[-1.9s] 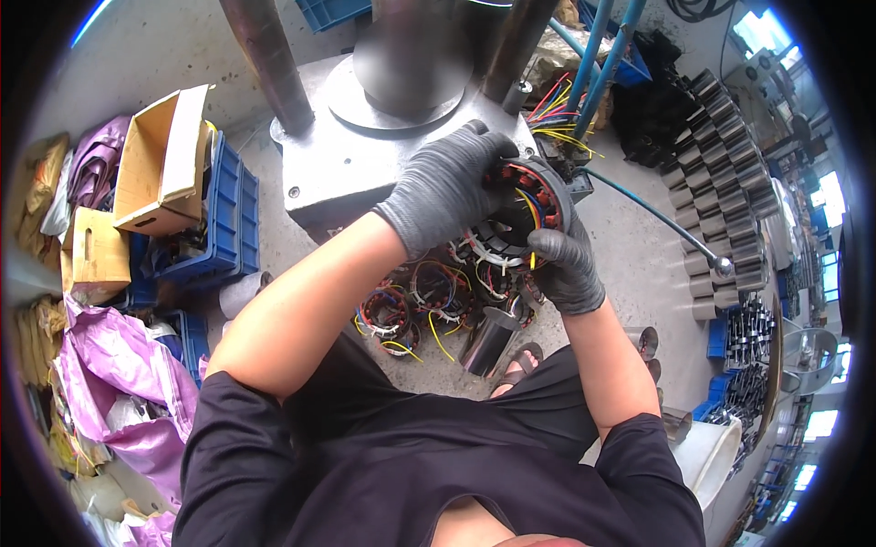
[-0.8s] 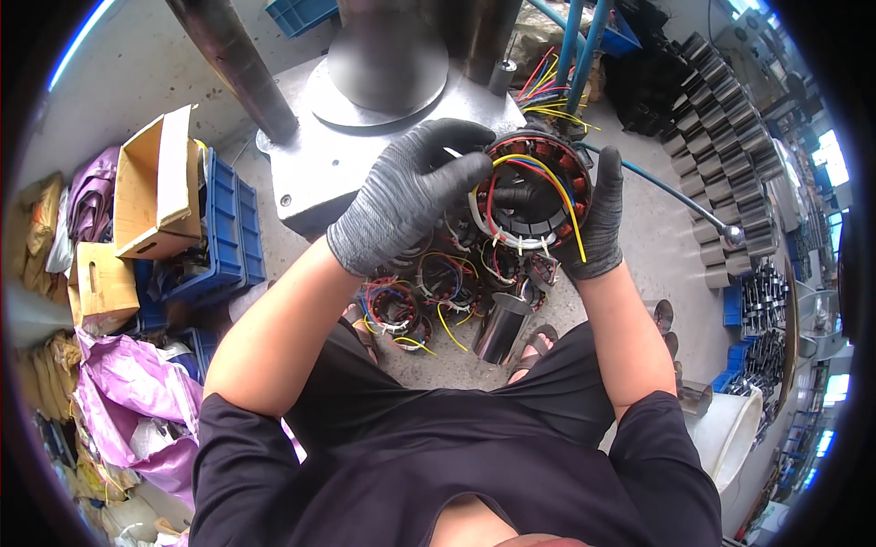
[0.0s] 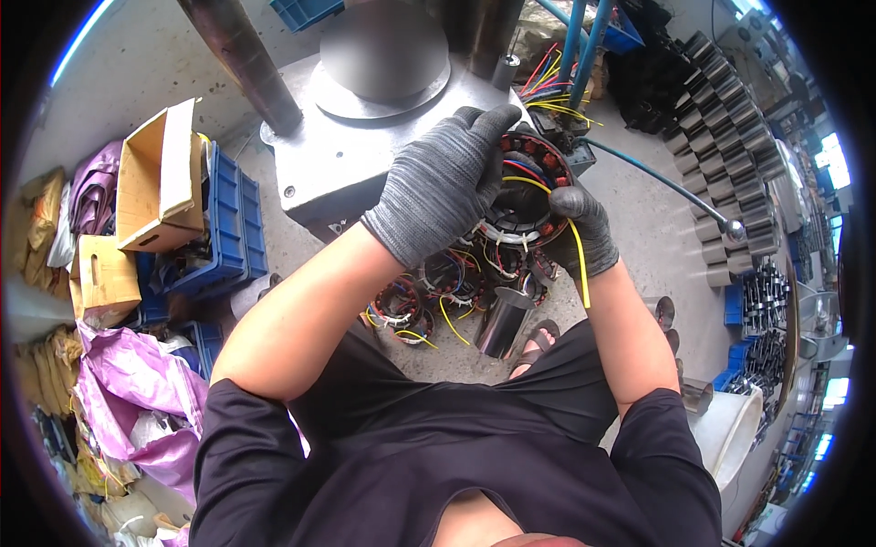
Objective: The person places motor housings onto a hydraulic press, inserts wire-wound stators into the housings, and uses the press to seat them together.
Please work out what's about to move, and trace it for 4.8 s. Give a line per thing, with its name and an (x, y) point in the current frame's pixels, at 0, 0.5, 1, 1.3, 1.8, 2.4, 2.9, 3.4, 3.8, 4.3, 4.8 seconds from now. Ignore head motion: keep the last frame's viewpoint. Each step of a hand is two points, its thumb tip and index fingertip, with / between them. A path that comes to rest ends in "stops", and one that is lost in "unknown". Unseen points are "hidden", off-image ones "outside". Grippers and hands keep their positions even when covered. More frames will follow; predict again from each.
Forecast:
wire-wound stator with coloured leads: (521, 189) (508, 199) (524, 198) (537, 184) outside outside outside outside hidden hidden hidden
shiny steel motor housing: (504, 323) (504, 323) (504, 323) (504, 323) (504, 323) (504, 323) (504, 323) (504, 323) (504, 323) (504, 328) (549, 217)
blue press lever with ball knob: (665, 181) (665, 181) (665, 181) (665, 181) (665, 181) (665, 181) (665, 181) (665, 181) (667, 180) (664, 177) (656, 149)
left hand: (497, 155)/(512, 112) (510, 190)/(518, 133) (505, 194)/(514, 117) (477, 232)/(532, 167) (475, 3)/outside outside outside outside (536, 107)/(527, 86) (503, 327)/(491, 312) (505, 268)/(483, 243)
right hand: (566, 194)/(505, 145) (545, 217)/(496, 152) (565, 216)/(511, 141) (592, 208)/(527, 118) (601, 116)/(565, 107) (541, 178)/(508, 162) (567, 187)/(540, 159) (739, 217)/(765, 201) (731, 192)/(733, 179) (715, 196)/(732, 190) (698, 148)/(738, 148)

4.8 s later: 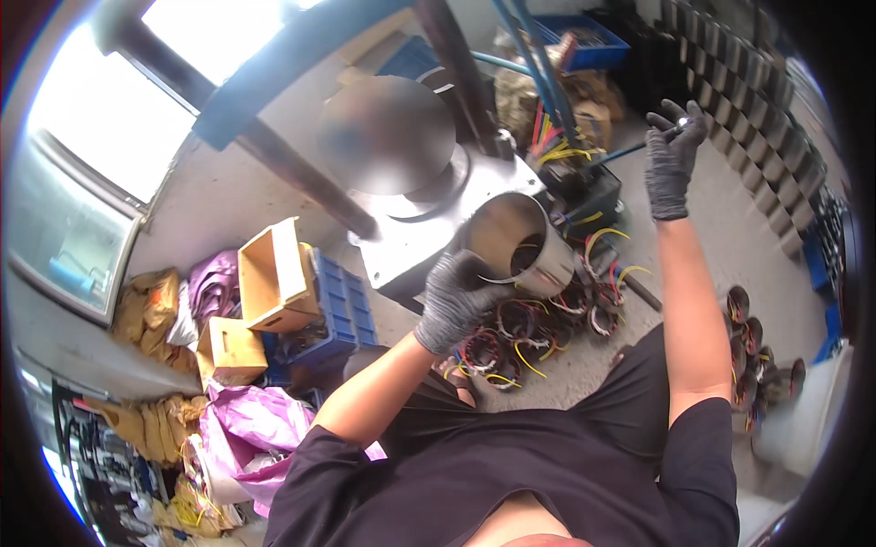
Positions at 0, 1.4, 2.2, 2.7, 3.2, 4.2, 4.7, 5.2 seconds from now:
shiny steel motor housing: (520, 246) (346, 72) (348, 74) (348, 83) stops
blue press lever with ball knob: (634, 148) (602, 131) (623, 143) (633, 151) (632, 189) (636, 203) (633, 191) (636, 188)
left hand: (512, 293)/(492, 279) (303, 67)/(301, 76) (324, 55)/(315, 70) (362, 144)/(343, 137) (422, 187)/(392, 168) (427, 193)/(413, 175) stops
right hand: (651, 126)/(685, 100) (599, 85)/(627, 41) (649, 78)/(648, 74) (653, 99)/(663, 53) (675, 236)/(659, 224) (664, 256)/(678, 254) (674, 236)/(664, 222) (679, 218)/(673, 211)

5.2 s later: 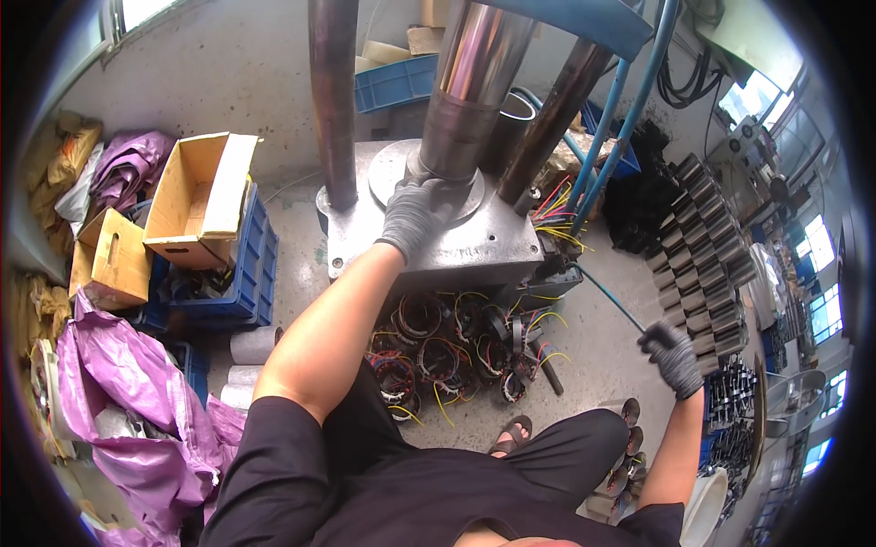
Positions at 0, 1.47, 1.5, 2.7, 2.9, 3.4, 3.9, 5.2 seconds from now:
right hand: (647, 345)/(645, 337) (637, 357)/(634, 349) (639, 353)/(635, 345) (630, 359)/(637, 366) (635, 357)/(634, 354) (645, 352)/(636, 344) (633, 368)/(630, 365) (644, 353)/(634, 345)

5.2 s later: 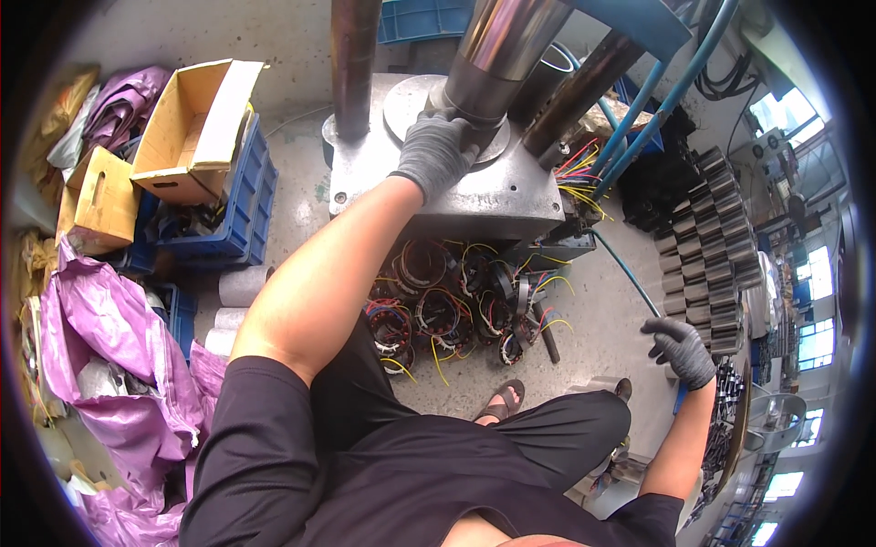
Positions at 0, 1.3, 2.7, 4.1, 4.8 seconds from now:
blue press lever with ball knob: (630, 275) (629, 273) (629, 270) (662, 218) (663, 217)
right hand: (657, 338)/(648, 327) (664, 339)/(654, 323) (670, 337)/(658, 314) (734, 160)/(739, 170) (727, 172)/(727, 179)

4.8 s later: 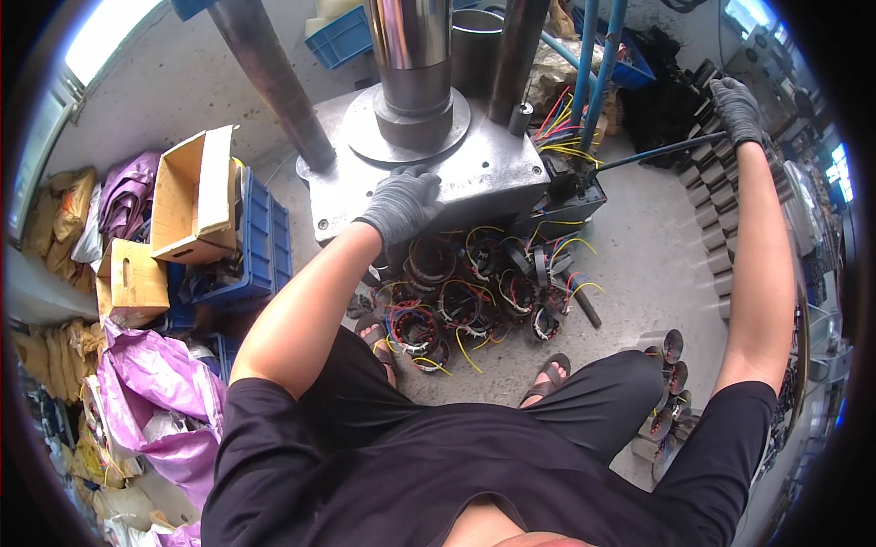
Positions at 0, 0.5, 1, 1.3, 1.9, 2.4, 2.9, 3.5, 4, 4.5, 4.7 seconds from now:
shiny steel motor housing: (408, 30) (408, 30) (408, 30) (419, 25) (487, 97) (542, 248) (532, 233) (530, 251) (535, 258) (544, 324) (593, 318)
dull metal press sleeve: (415, 89) (415, 89) (415, 89) (421, 93) (415, 85) (495, 165) (485, 160) (484, 165) (466, 156) (499, 179) (495, 170)
blue press lever with ball knob: (664, 149) (672, 161) (667, 218) stops
left hand: (438, 205)/(435, 180) (478, 217)/(476, 186) (503, 181)/(495, 158) (489, 140)/(473, 122) (412, 122)/(434, 121) (474, 142)/(469, 123) (503, 117)/(479, 118) (504, 108)/(477, 108) (491, 100)/(470, 101) (489, 107)/(476, 106) (499, 112)/(471, 104)
right hand: (711, 79)/(716, 87) (722, 98)/(726, 103) (574, 98)/(572, 63) (384, 13)/outside (463, 146)/(452, 128) (555, 252)/(528, 226) (563, 237)/(544, 222) (567, 262)/(543, 244) (550, 267)/(534, 270) (575, 347)/(549, 314) (633, 314)/(611, 287)

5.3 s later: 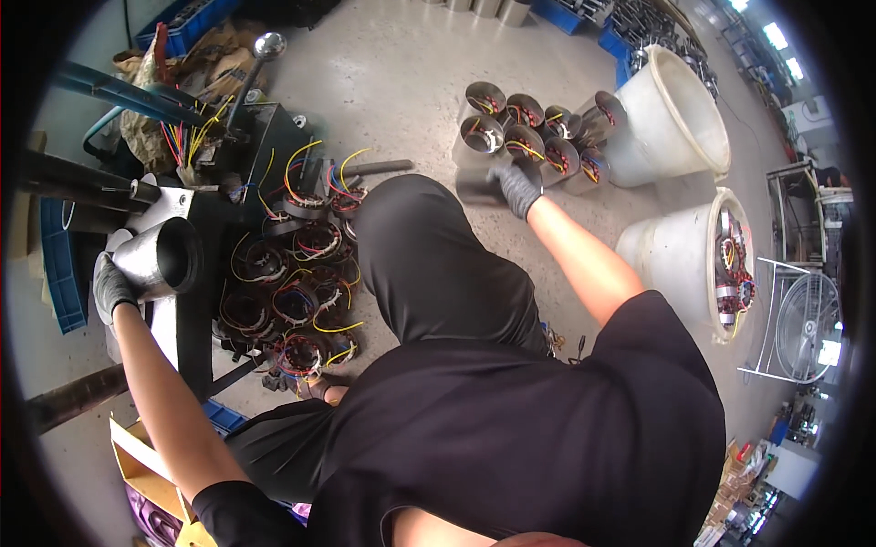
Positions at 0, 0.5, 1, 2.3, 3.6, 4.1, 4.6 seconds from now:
shiny steel motor housing: (493, 182) (524, 242) (523, 245) hidden hidden hidden hidden
dull metal press sleeve: (157, 260) (152, 264) (156, 254) (161, 271) (121, 249) (76, 266) (90, 253)
left hand: (101, 249)/(115, 268) (103, 248)/(114, 263) (108, 237)/(122, 255) (107, 281)/(105, 277) (123, 269)/(136, 253) (95, 286)/(101, 257) (94, 329)/(102, 325)
right hand: (483, 172)/(485, 169) (497, 242)/(510, 244) (530, 258)/(526, 256) (526, 133)/(523, 124) (135, 283)/(122, 263) (88, 273)/(87, 277) (69, 256)/(68, 270)

